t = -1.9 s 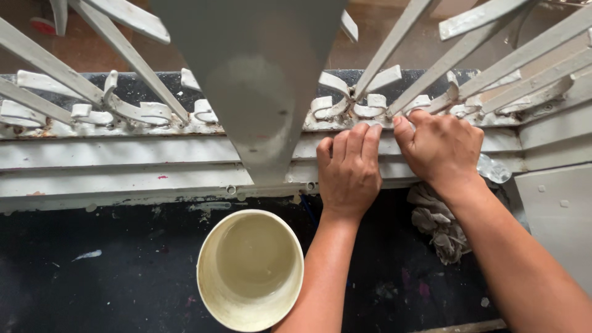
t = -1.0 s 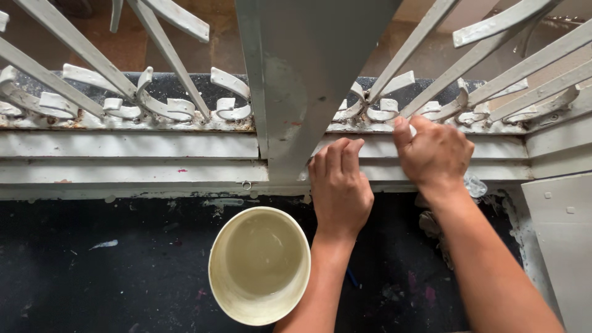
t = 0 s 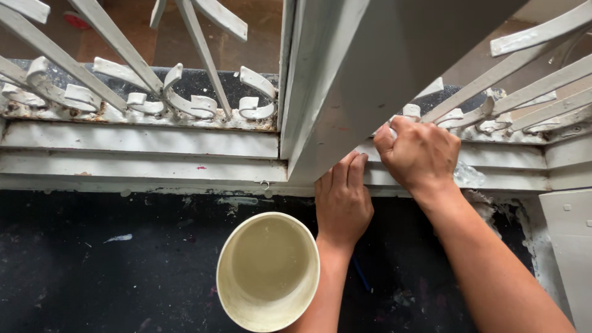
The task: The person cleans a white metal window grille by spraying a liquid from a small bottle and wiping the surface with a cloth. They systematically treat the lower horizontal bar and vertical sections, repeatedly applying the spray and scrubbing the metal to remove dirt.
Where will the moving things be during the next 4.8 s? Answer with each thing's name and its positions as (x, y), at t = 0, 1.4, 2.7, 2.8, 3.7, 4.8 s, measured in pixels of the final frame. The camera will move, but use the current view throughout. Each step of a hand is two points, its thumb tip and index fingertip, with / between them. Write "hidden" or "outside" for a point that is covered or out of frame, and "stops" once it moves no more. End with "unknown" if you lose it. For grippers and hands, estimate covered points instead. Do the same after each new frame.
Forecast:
small clear spray bottle with white nozzle: (437, 159) (380, 142) (505, 198) (510, 196) (518, 190) (516, 199)
left hand: (358, 179)/(363, 154) (356, 190)/(352, 165) (464, 182)/(472, 164) (466, 180)/(473, 163) (463, 181)/(473, 161) (458, 179)/(467, 161)
right hand: (380, 122)/(392, 131) (355, 141)/(357, 125) (551, 149)/(564, 142) (561, 147)/(578, 141) (559, 143)/(571, 135) (538, 148)/(543, 137)

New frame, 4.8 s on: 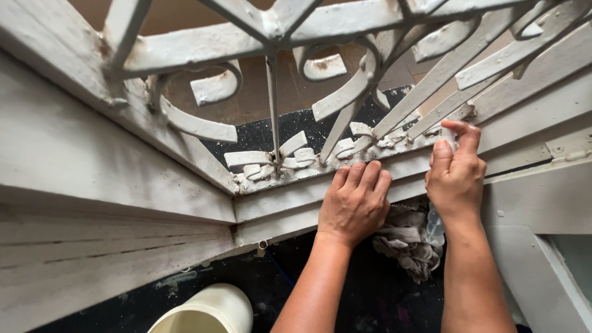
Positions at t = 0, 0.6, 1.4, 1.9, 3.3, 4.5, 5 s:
small clear spray bottle with white nozzle: (440, 196) (434, 195) (431, 185) (412, 189) (412, 169) (402, 180) (397, 189)
left hand: (381, 192)/(383, 172) (379, 190)/(379, 174) (378, 191)/(379, 177) (381, 192)/(380, 181) (411, 205)/(388, 179) (382, 197)/(373, 194) (380, 196)/(371, 193)
right hand: (444, 139)/(447, 126) (427, 145)/(435, 134) (438, 137)/(444, 134) (410, 137)/(417, 126) (445, 133)/(412, 133) (409, 107)/(396, 148) (405, 119)/(391, 154)

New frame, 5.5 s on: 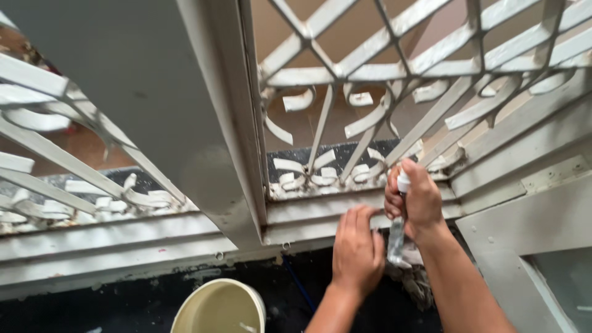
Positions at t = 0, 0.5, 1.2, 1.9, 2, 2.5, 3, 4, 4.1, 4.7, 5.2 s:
small clear spray bottle with white nozzle: (400, 218) (483, 157) (497, 159) (453, 146) (439, 153) (408, 147) (404, 155) (409, 137) (407, 139) (413, 131) (409, 138)
left hand: (377, 232)/(374, 210) (410, 216)/(414, 185) (418, 217)/(419, 187) (428, 195)/(424, 182) (424, 195)/(418, 189) (391, 189)/(391, 183) (397, 188)/(390, 188) (397, 163)/(410, 172) (400, 163)/(418, 169) (406, 158)/(423, 170) (395, 164)/(413, 179)
right hand: (410, 157)/(397, 186) (538, 67)/(510, 105) (574, 85)/(534, 117) (510, 82)/(457, 130) (484, 78)/(446, 140) (440, 72)/(412, 120) (431, 135)/(391, 124) (400, 106)/(430, 89) (398, 103)/(426, 84) (410, 92)/(430, 79) (399, 100)/(421, 88)

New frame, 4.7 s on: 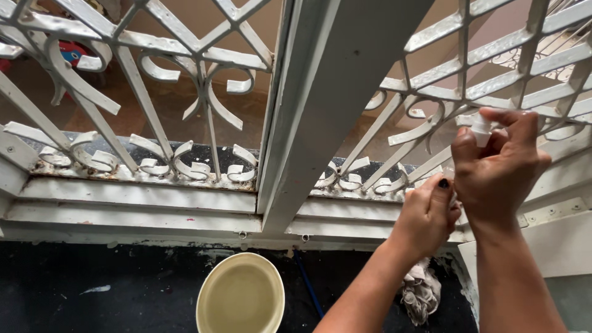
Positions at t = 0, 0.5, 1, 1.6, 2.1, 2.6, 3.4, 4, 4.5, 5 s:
small clear spray bottle with white nozzle: (462, 157) (460, 161) (427, 193) (363, 226) (343, 221) (340, 244) (458, 265) (453, 266) (351, 286) (351, 295)
crumpled grey cloth: (420, 291) (420, 291) (420, 291) (420, 291) (420, 291) (420, 291) (420, 291) (420, 291) (406, 278) (342, 207)
left hand: (450, 179)/(460, 194) (442, 181)/(451, 199) (416, 206)/(431, 222) (356, 243)/(363, 260) (335, 239)/(339, 244) (336, 263)/(347, 275) (443, 278)/(445, 295) (436, 276)/(439, 288) (337, 304)/(329, 280) (330, 289)/(324, 256)
right hand: (468, 124)/(488, 117) (462, 128)/(482, 121) (421, 163)/(439, 151) (361, 208)/(367, 196) (338, 199)/(343, 189) (335, 221)/(341, 214) (460, 246)/(471, 244) (451, 248)/(465, 241) (409, 284)/(413, 261) (314, 222)/(312, 194)

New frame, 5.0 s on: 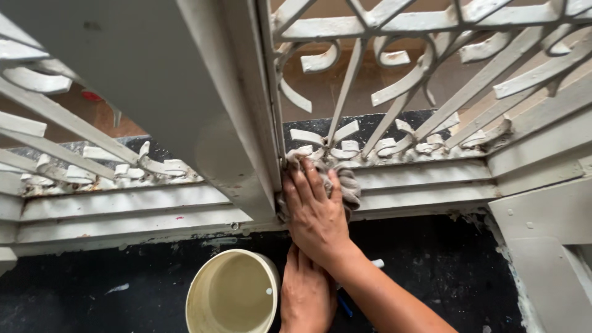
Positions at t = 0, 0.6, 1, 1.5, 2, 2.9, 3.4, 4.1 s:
crumpled grey cloth: (324, 185) (389, 190) (409, 172) (423, 174) (421, 164) (412, 171) (405, 181) (443, 162)
left hand: (329, 270)/(318, 238) (318, 220)/(319, 196) (317, 212)/(321, 202) (305, 217)/(314, 202) (308, 213)/(316, 205) stops
right hand: (295, 207)/(285, 177) (381, 201)/(378, 185) (399, 191)/(402, 166) (414, 198)/(428, 165) (425, 164)/(434, 127) (416, 184)/(413, 148) (413, 199)/(403, 167) (446, 184)/(451, 146)

